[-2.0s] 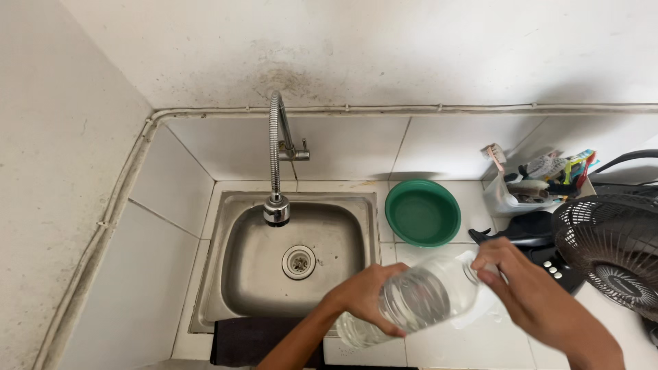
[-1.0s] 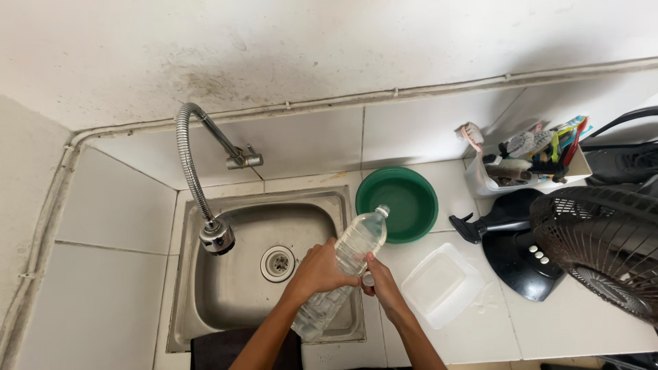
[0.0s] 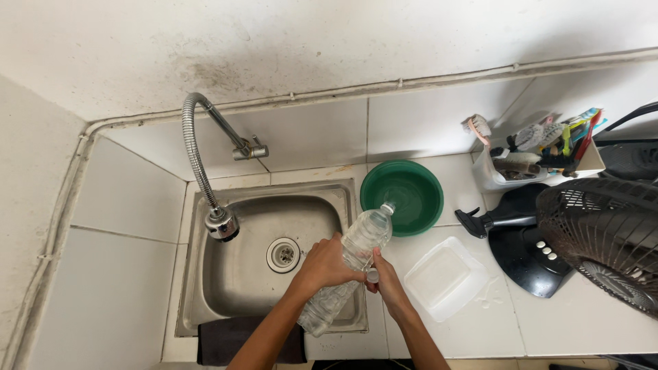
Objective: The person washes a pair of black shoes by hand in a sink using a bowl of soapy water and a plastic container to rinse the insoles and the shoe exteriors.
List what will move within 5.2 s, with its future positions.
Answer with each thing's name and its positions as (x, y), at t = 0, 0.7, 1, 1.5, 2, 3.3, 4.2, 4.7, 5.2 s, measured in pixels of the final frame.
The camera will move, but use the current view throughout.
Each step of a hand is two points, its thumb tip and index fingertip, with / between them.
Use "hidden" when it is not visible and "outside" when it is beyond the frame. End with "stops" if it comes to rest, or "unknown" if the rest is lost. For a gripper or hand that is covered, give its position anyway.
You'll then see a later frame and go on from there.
clear plastic bottle: (347, 265) (356, 271) (360, 271) (372, 248) (384, 293) (378, 321) (379, 322) (380, 323) (394, 311)
white bottle cap: (372, 275) (379, 282) (382, 283) hidden hidden (403, 349) (405, 349) (407, 349) (443, 340)
left hand: (369, 288)/(344, 261) (375, 297)/(352, 264) (379, 295)/(355, 266) (391, 277)/(365, 242) (392, 335)/(384, 285) (393, 357)/(377, 302) (395, 357)/(377, 307) (393, 359)/(378, 305) (402, 353)/(392, 298)
right hand: (376, 253)/(365, 276) (385, 260)/(379, 287) (387, 261)/(376, 285) (391, 250)/(381, 245) (411, 309)/(396, 295) (412, 328)/(394, 356) (415, 328)/(396, 358) (416, 329)/(399, 358) (419, 331)/(406, 318)

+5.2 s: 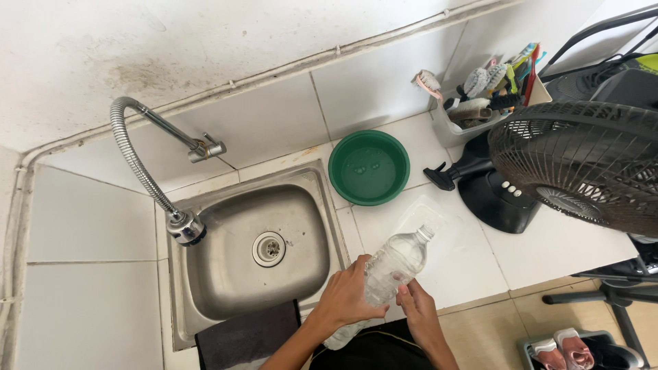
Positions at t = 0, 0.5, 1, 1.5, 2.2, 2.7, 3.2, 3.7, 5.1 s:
clear plastic bottle: (382, 280) (410, 293) (419, 255) (438, 115) (424, 109) (427, 117) stops
white bottle cap: (425, 295) (463, 272) (467, 170) (472, 55) (435, 70) (447, 69) stops
green plastic bowl: (369, 168) (369, 168) (369, 168) (369, 168) (369, 168) (357, 173) (270, 231) (245, 259) (253, 263)
chrome faucet lever: (211, 141) (211, 141) (211, 141) (211, 141) (211, 141) (211, 141) (211, 141) (215, 159) hidden
left hand: (389, 315)/(373, 266) (398, 336)/(389, 277) (413, 309)/(404, 243) (468, 147)/(425, 105) (449, 125)/(415, 87) (335, 174)/(331, 181) (253, 255)/(250, 245) (225, 279)/(230, 264) (232, 284)/(236, 269)
right hand: (403, 291)/(391, 283) (444, 276)/(460, 262) (456, 273)/(427, 256) (455, 57)/(493, 58) (410, 196)/(419, 191) (392, 176)/(390, 165) (269, 187)/(273, 159) (220, 186)/(209, 165) (238, 271)/(249, 270)

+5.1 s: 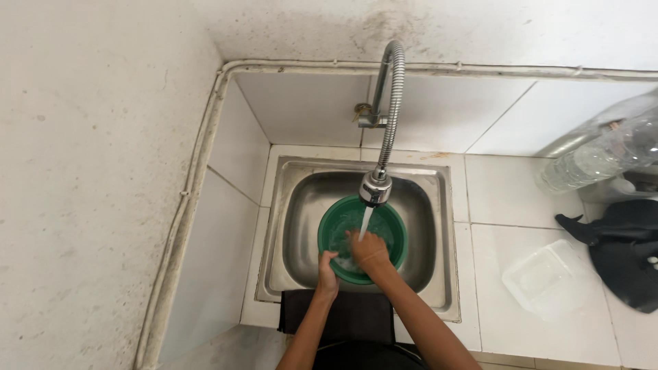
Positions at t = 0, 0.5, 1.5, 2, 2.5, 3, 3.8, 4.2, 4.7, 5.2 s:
green plastic bowl: (362, 239) (360, 238) (364, 243) (358, 242) (358, 241) (355, 240) (357, 238) (359, 235) (363, 231) (401, 219)
chrome faucet lever: hidden hidden hidden hidden hidden hidden (388, 128) (383, 125) (390, 114) (390, 114)
left hand: (340, 252)/(339, 239) (338, 252)/(338, 238) (343, 256)/(339, 237) (339, 258)/(333, 239) (339, 261)/(333, 242) (335, 257)/(332, 241) (336, 255)/(331, 237) (339, 252)/(332, 235) (342, 248)/(335, 232) (379, 230)/(370, 217)
right hand: (349, 242)/(357, 245) (337, 241)/(341, 255) (335, 231)/(337, 244) (340, 225)/(341, 233) (349, 238)/(355, 246) (344, 214)/(341, 235) (375, 163)/(367, 156) (364, 134)/(403, 120) (394, 198)/(404, 193) (443, 232)/(444, 217)

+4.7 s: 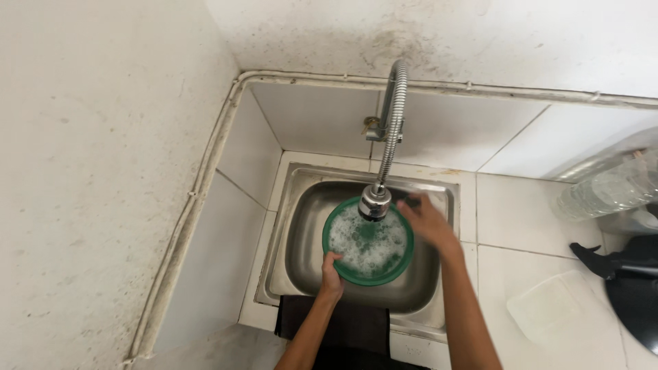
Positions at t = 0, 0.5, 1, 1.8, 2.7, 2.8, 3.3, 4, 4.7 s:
green plastic bowl: (368, 241) (407, 231) (473, 215) (496, 205) stops
clear rectangular plastic container: (550, 306) (550, 306) (550, 306) (550, 306) (541, 297) (528, 290) (488, 271) (429, 256) (385, 249)
chrome faucet lever: (401, 129) (401, 129) (401, 129) (401, 129) (401, 129) (401, 129) (401, 129) (401, 129) (400, 149)
left hand: (344, 255)/(340, 238) (383, 240)/(376, 226) (443, 216)/(438, 202) (462, 232)/(457, 229) (511, 279)/(515, 286) (505, 267)/(529, 277) (463, 253)/(493, 251) (404, 243)/(433, 235) (359, 244)/(384, 230)
right hand: (399, 209)/(410, 205) (447, 248)/(449, 233) (512, 235)/(515, 220) (548, 245)/(552, 236) (578, 322)/(583, 299) (562, 312)/(564, 288) (556, 290)/(529, 270) (498, 226)/(486, 218) (393, 173)/(390, 157)

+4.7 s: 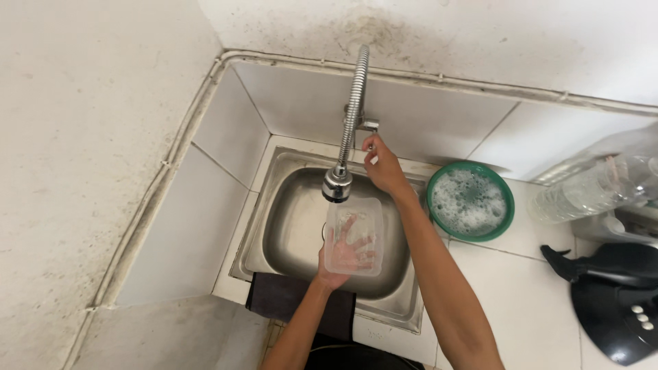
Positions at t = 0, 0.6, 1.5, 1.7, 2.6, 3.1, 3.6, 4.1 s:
clear rectangular plastic container: (354, 236) (335, 232) (330, 234) stops
chrome faucet lever: (373, 139) (372, 141) (372, 141) (372, 141) (372, 141) (372, 141) (372, 141) (377, 121)
left hand: (329, 229)/(355, 218) (313, 227)/(340, 220) (307, 231)/(331, 225) (309, 231)/(330, 226) (308, 232)/(335, 223) (302, 236)/(328, 224) stops
right hand: (364, 162)/(361, 146) (321, 232)/(330, 239) (311, 227)/(312, 234) (308, 227)/(311, 232) (318, 222)/(309, 221) (318, 202)/(312, 213) (334, 177)/(329, 176) (363, 127)/(357, 123)

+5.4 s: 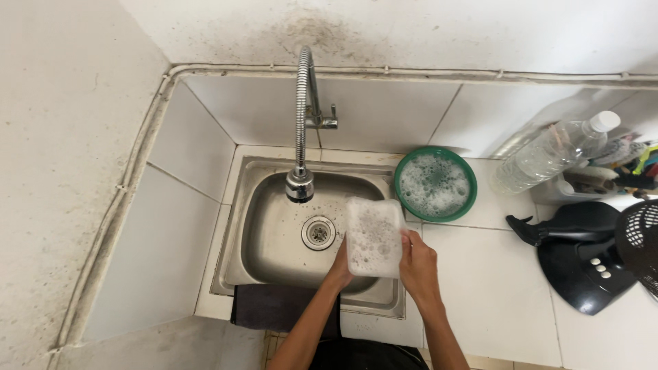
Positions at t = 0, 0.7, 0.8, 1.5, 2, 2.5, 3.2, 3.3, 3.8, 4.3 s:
clear rectangular plastic container: (374, 237) (459, 255) (465, 256) (476, 260) stops
left hand: (361, 235)/(370, 228) (438, 253)/(438, 242) (450, 258)/(452, 242) (458, 252)/(454, 239) (466, 265)/(474, 246) (466, 299)/(462, 282) (444, 237)/(442, 213) (444, 238)/(442, 213) (443, 238)/(441, 212) (439, 243)/(440, 220)
right hand: (409, 241)/(401, 238) (491, 270)/(484, 263) (497, 271)/(490, 265) (499, 271)/(496, 266) (490, 277)/(489, 270) (475, 275)/(485, 257) (494, 266)/(513, 242) (501, 269)/(518, 246) (507, 273)/(517, 253) (506, 271)/(516, 251)

